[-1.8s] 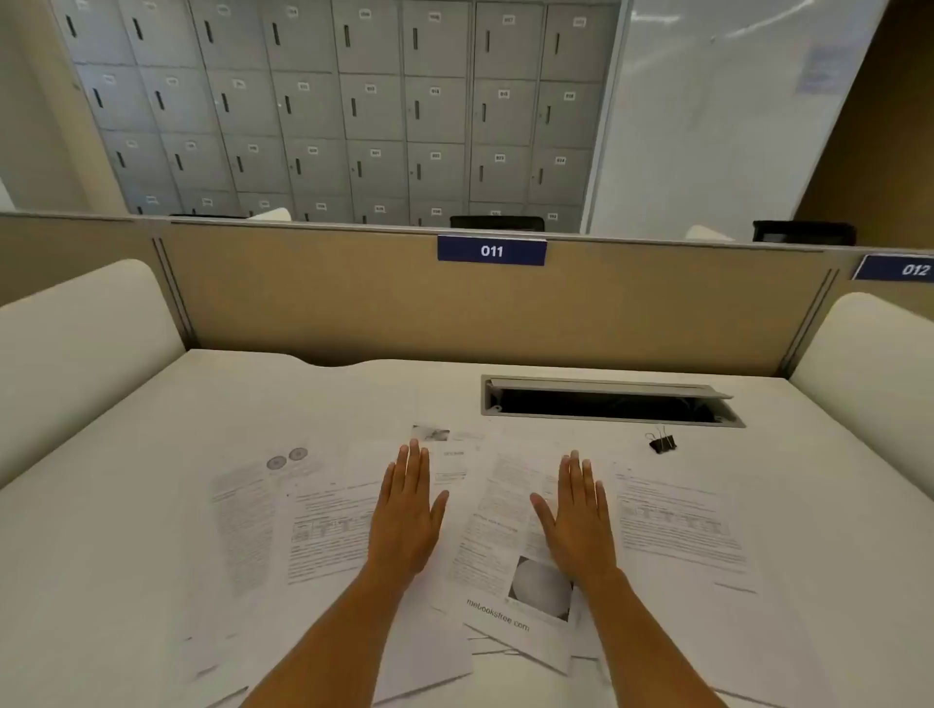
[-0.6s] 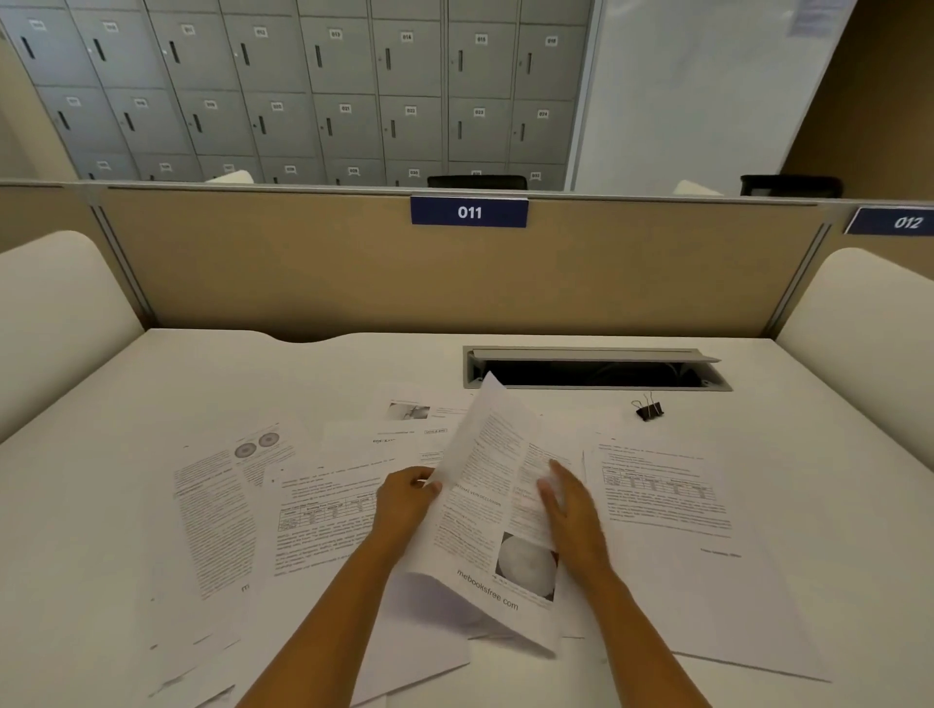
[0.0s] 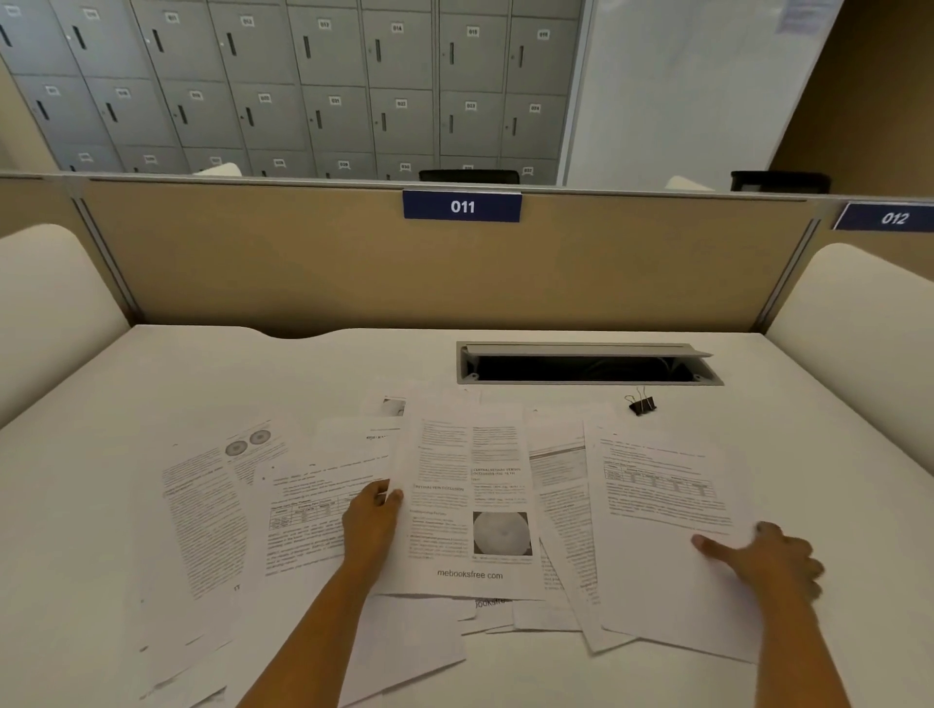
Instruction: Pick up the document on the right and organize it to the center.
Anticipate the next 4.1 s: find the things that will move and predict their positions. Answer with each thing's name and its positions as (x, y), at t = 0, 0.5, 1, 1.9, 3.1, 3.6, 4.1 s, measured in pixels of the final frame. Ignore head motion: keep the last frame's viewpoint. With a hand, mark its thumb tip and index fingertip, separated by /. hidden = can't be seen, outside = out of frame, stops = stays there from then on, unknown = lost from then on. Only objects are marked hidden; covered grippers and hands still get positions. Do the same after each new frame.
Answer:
printed document with round photo: (467, 496) (462, 498) (400, 522) hidden hidden hidden hidden
printed document with table: (679, 533) (698, 512) (493, 478) (473, 471) (498, 491) (519, 503) hidden
printed document with table: (328, 555) (328, 555) (328, 555) (328, 555) (381, 553) (355, 385) (490, 512)
left hand: (397, 491)/(395, 486) (388, 486)/(390, 478) (384, 470)/(385, 471) (391, 472)/(390, 468) (342, 515)/(321, 489) (286, 352)/(269, 325) (432, 472)/(407, 458)
right hand: (693, 545)/(765, 539) (767, 492)/(785, 478) (560, 475)/(576, 451) (530, 486)/(541, 471) (554, 504)/(563, 489) (554, 506)/(559, 492) (591, 483)/(566, 485)

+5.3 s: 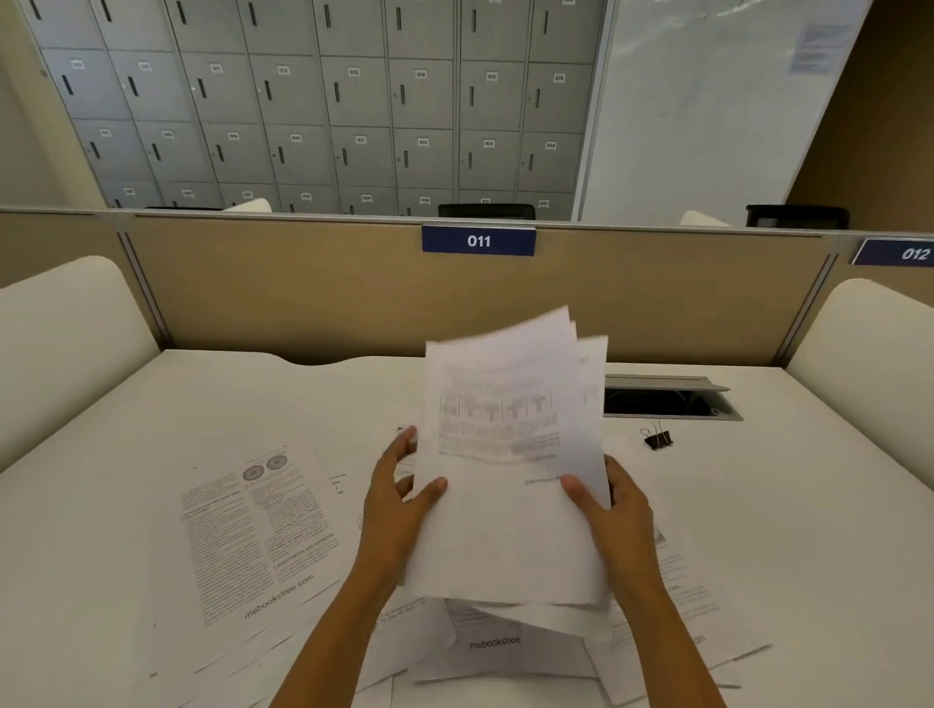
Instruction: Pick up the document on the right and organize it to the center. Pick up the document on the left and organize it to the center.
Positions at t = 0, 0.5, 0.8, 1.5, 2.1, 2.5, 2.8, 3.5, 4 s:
printed document with table: (505, 467) (502, 481) (527, 454) (518, 449) (513, 471) (464, 389) (470, 436) (489, 534) (501, 478)
left hand: (448, 474)/(413, 427) (443, 470)/(430, 441) (404, 444)/(407, 416) (434, 419)/(436, 411) (464, 474)/(461, 451) (433, 431)/(417, 410) (425, 443)/(406, 427) (378, 520)/(366, 507) (406, 466)/(393, 452)
right hand: (565, 474)/(575, 455) (542, 500)/(553, 483) (561, 490)/(570, 461) (571, 457)/(589, 437) (545, 516)/(557, 487) (571, 480)/(576, 462) (528, 507)/(538, 474) (571, 551)/(595, 523) (583, 489)/(599, 476)

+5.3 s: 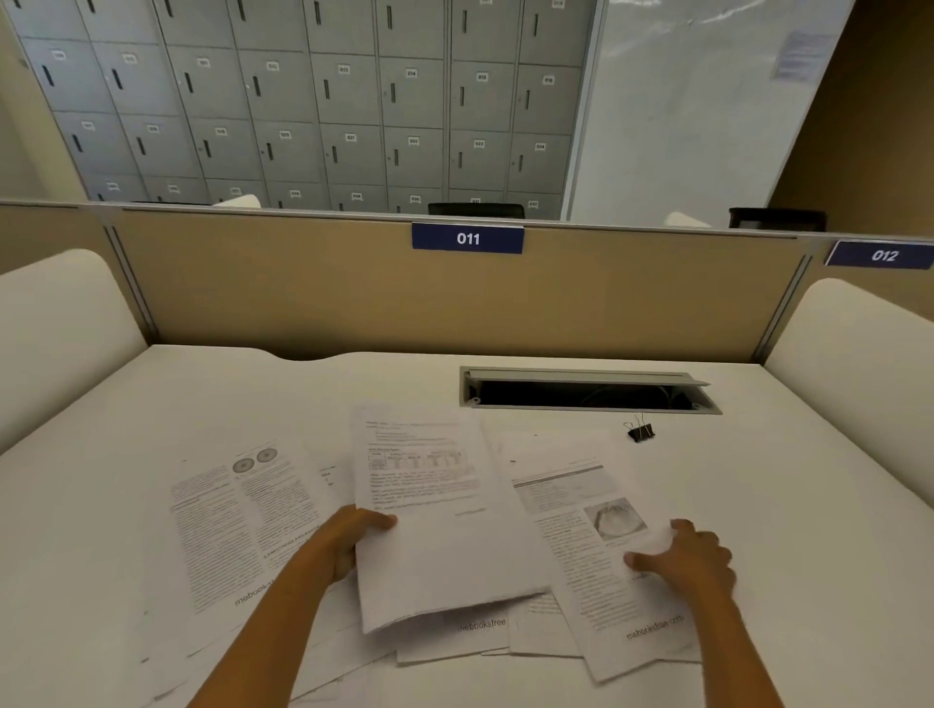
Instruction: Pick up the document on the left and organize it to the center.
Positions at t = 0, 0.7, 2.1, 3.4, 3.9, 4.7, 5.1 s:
printed document with rectangular photo and header bar: (606, 555) (616, 475) (441, 528) hidden hidden hidden hidden
printed document with short text lines: hidden (605, 607) (583, 541) (444, 529) (437, 524) (471, 438) (471, 463)
left hand: (398, 525)/(394, 506) (394, 507)/(384, 497) (387, 531)/(387, 511) (354, 480)/(369, 489) (384, 514)/(385, 500) (427, 453)/(415, 424) (421, 460)/(423, 428)
right hand: (619, 555)/(677, 527) (681, 450)/(685, 451) (624, 559)/(666, 542) (519, 520)/(525, 501) (509, 518)/(524, 500) (512, 465)/(528, 443) (515, 489)/(518, 461)

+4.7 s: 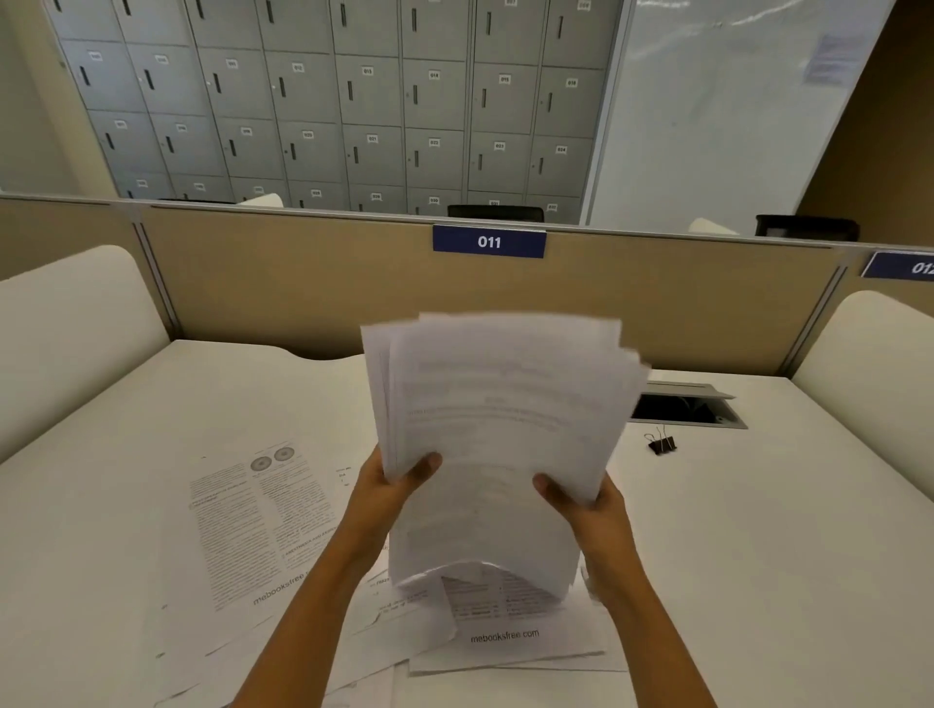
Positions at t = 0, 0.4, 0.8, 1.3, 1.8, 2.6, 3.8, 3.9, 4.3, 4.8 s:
printed document with short text lines: (493, 450) (495, 476) (495, 482) (496, 483) (493, 487) (490, 480) (484, 526) (488, 529) (487, 525) (498, 472)
left hand: (448, 462)/(434, 431) (442, 471)/(443, 436) (411, 357)/(422, 365) (401, 368)/(408, 370) (394, 371)/(387, 369) (446, 482)/(447, 450) (381, 534)/(363, 504) (379, 538)/(361, 507) (375, 519)/(366, 510) (413, 465)/(399, 447)
right hand: (533, 477)/(549, 454) (536, 503)/(539, 472) (555, 455)/(565, 424) (563, 444)/(577, 419) (563, 438)/(580, 413) (527, 512)/(530, 473) (561, 550)/(591, 523) (571, 552)/(591, 528) (573, 547)/(593, 525) (586, 485)/(597, 477)

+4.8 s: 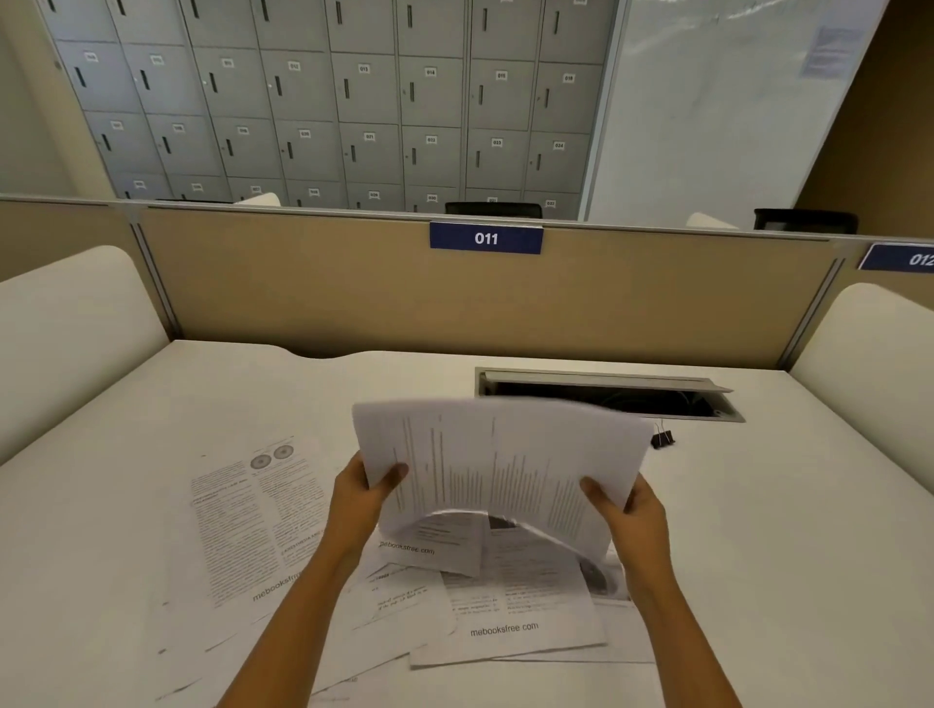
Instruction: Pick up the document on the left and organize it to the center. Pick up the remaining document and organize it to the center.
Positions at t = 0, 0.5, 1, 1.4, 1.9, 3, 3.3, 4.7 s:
printed document with short text lines: (496, 467) (523, 446) (471, 440) (478, 482) (531, 480) (524, 494) (524, 496) hidden
printed document with two circle diagrams: (260, 527) (260, 527) (260, 527) (260, 527) (261, 528) (310, 487) (290, 508) (515, 483)
left hand: (412, 461)/(397, 443) (388, 457)/(387, 450) (442, 466)/(435, 450) (430, 485)/(434, 468) (342, 521)/(308, 504) (250, 518)/(237, 533) (250, 556)/(201, 562) (440, 490)/(437, 483)
right hand: (584, 479)/(595, 471) (584, 489)/(588, 478) (545, 488)/(555, 480) (531, 527)/(532, 508) (573, 529)/(585, 509) (572, 538)/(590, 513) (573, 540)/(591, 514) (597, 514)/(570, 524)

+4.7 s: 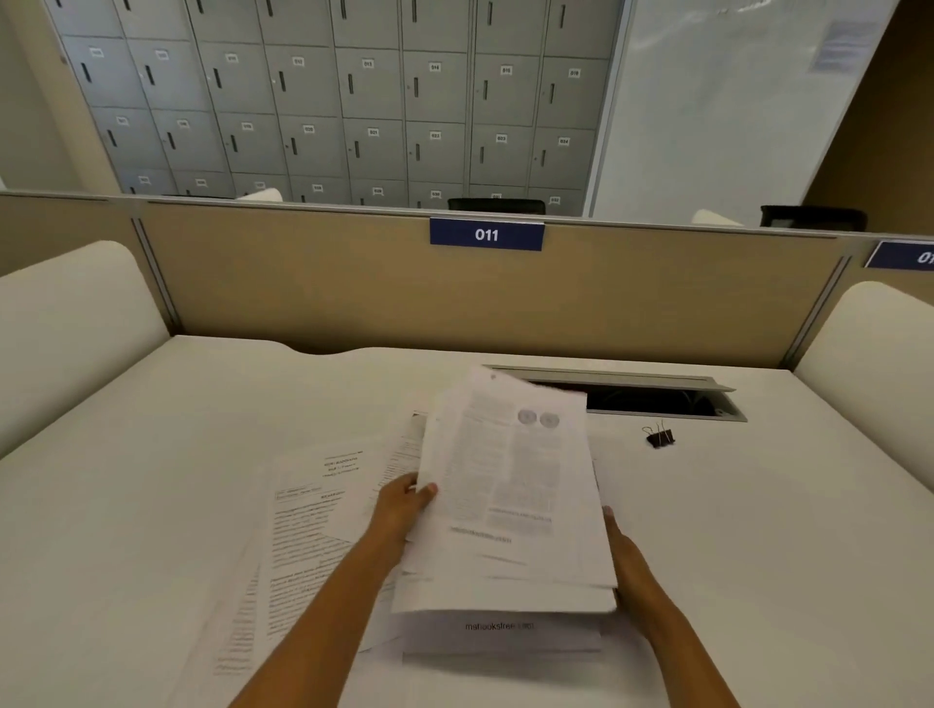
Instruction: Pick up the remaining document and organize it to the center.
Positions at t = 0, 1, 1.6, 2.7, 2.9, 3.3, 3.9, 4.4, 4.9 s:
printed document with two circle diagrams: (511, 482) (508, 499) (522, 465) (524, 473) (523, 467) (522, 475) (519, 480) (517, 458) (492, 424)
left hand: (436, 488)/(434, 480) (461, 501)/(450, 477) (481, 474)/(473, 445) (485, 457)/(477, 431) (462, 424)/(458, 408) (421, 349)/(444, 350) (433, 371)/(424, 343) (449, 427)/(452, 415) (427, 424)/(408, 406)
right hand: (595, 514)/(567, 523) (544, 528)/(549, 508) (554, 513)/(555, 479) (556, 515)/(551, 469) (566, 512)/(559, 472) (635, 424)/(635, 386) (646, 391)/(667, 365) (560, 503)/(567, 487) (536, 490)/(549, 463)

